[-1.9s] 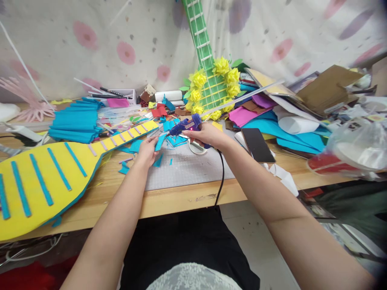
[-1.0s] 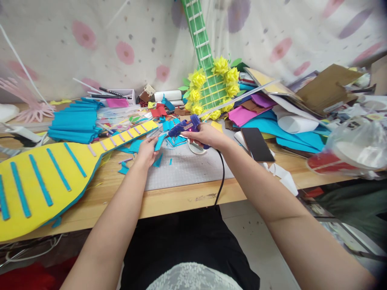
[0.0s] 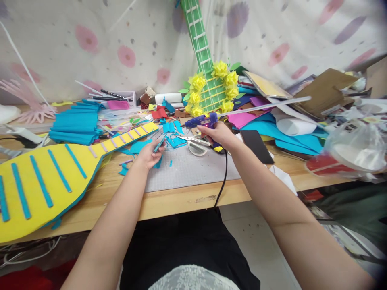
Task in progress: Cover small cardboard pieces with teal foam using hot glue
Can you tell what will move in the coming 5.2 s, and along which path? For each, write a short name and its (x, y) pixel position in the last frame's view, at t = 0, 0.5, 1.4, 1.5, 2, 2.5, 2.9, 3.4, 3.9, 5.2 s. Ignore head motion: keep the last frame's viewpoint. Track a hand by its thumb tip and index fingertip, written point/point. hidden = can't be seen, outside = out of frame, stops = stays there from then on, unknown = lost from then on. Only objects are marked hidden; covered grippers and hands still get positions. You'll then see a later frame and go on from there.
blue hot glue gun: (206, 122) (232, 130) (229, 133) stops
teal foam-covered cardboard square: (160, 143) (157, 143) (164, 139) (165, 139) (169, 141) (170, 143) (172, 144) (173, 145) (173, 146) (175, 149)
left hand: (162, 141)/(164, 139) (158, 139)/(160, 136) (166, 141)/(162, 135) (166, 141)/(162, 135) (169, 144)/(161, 140) (172, 146)/(163, 141) (172, 146)/(164, 141) (173, 147)/(165, 141) (174, 148)/(167, 142) (178, 151)/(170, 144)
right hand: (197, 127)/(203, 135) (224, 133)/(227, 135) (175, 133)/(179, 132) (168, 131)/(171, 130) (173, 130)/(176, 133) (171, 134)/(176, 135) (173, 132)/(176, 132) (173, 132)/(176, 133) (174, 132)/(178, 133) (176, 134)/(177, 132)

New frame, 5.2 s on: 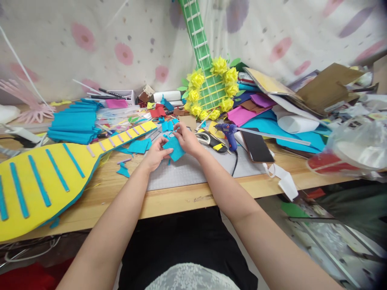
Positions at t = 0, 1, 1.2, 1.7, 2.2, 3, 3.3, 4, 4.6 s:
teal foam-covered cardboard square: (174, 148) (165, 139) (166, 136) (165, 138) (170, 138) (169, 140) (170, 138) (172, 133) (169, 134)
flat teal foam offcut: (138, 147) (138, 147) (138, 147) (138, 147) (138, 147) (138, 147) (138, 147) (144, 143) (147, 145)
left hand: (176, 150)/(168, 142) (162, 142)/(158, 144) (159, 142)/(159, 144) (159, 141)/(159, 144) (167, 141)/(159, 144) (165, 138)/(160, 136) (160, 137)/(158, 135) (143, 153)/(148, 140) (145, 154)/(146, 147)
right hand: (175, 133)/(175, 130) (165, 132)/(170, 143) (167, 130)/(172, 142) (169, 136)/(174, 144) (175, 125)/(178, 137) (172, 131)/(172, 136) (174, 131)/(175, 137) (180, 132)/(178, 135) (177, 135)/(175, 139)

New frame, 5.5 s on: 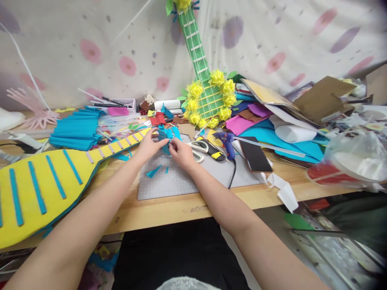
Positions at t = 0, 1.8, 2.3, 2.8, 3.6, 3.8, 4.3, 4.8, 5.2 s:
teal foam-covered cardboard square: (166, 143) hidden (191, 127) (190, 128) (189, 131) (189, 129) (183, 131) stops
bunch of teal foam scraps: (163, 134) (144, 161) (135, 162) (117, 161) stops
left hand: (168, 140)/(161, 130) (146, 157)/(139, 162) (177, 165)/(175, 151) (164, 161)/(168, 153) (168, 136)/(167, 131) (167, 141)/(172, 130) (171, 140)/(178, 135) (160, 132)/(165, 129) (164, 141)/(167, 144)

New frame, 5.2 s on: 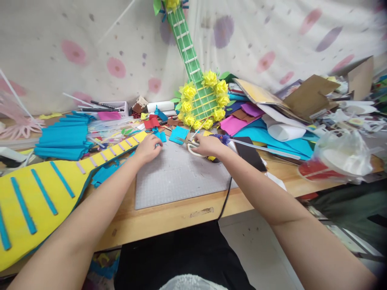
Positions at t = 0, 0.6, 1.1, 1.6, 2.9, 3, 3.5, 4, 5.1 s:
yellow and teal craft guitar: (51, 197) (51, 197) (51, 197) (51, 197) (57, 181) (56, 182) (50, 183) stops
white-handled scissors: (190, 146) (184, 151) (184, 153) (180, 154) stops
bunch of teal foam scraps: (106, 173) (106, 173) (106, 173) (111, 182) (108, 188) stops
left hand: (159, 146)/(162, 148) (154, 154)/(149, 157) (163, 157)/(161, 147) (132, 166)/(129, 171) (146, 168)/(146, 154) (146, 171)/(146, 157) (127, 137)/(122, 141) (125, 139)/(123, 137) (122, 136)/(124, 133)
right hand: (191, 148)/(195, 141) (180, 151)/(185, 145) (181, 154)/(184, 148) (180, 154)/(183, 148) (181, 148)/(179, 146) (181, 148)/(179, 146) (179, 147)/(181, 149) (178, 148)/(180, 150) (178, 145)/(177, 145)

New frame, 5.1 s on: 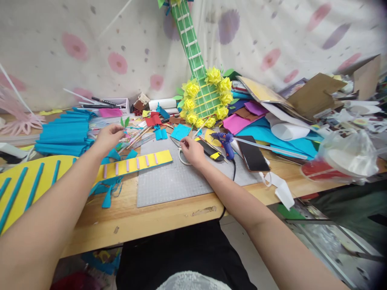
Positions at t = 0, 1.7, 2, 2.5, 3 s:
small green paper leaves: (125, 122) (168, 142) stops
left hand: (124, 133)/(126, 130) (123, 135)/(120, 132) (121, 134)/(120, 127) (133, 129)/(130, 133) (132, 128)/(132, 125)
right hand: (180, 143)/(179, 143) (169, 138)/(167, 135) (172, 136)/(170, 135) (174, 139)/(171, 137) (175, 139)/(172, 138)

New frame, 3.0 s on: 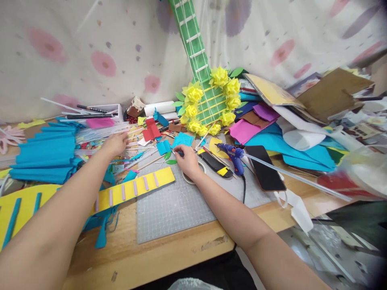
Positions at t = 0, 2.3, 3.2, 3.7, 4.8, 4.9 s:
right hand: (177, 153)/(173, 151) (181, 139)/(178, 148) stops

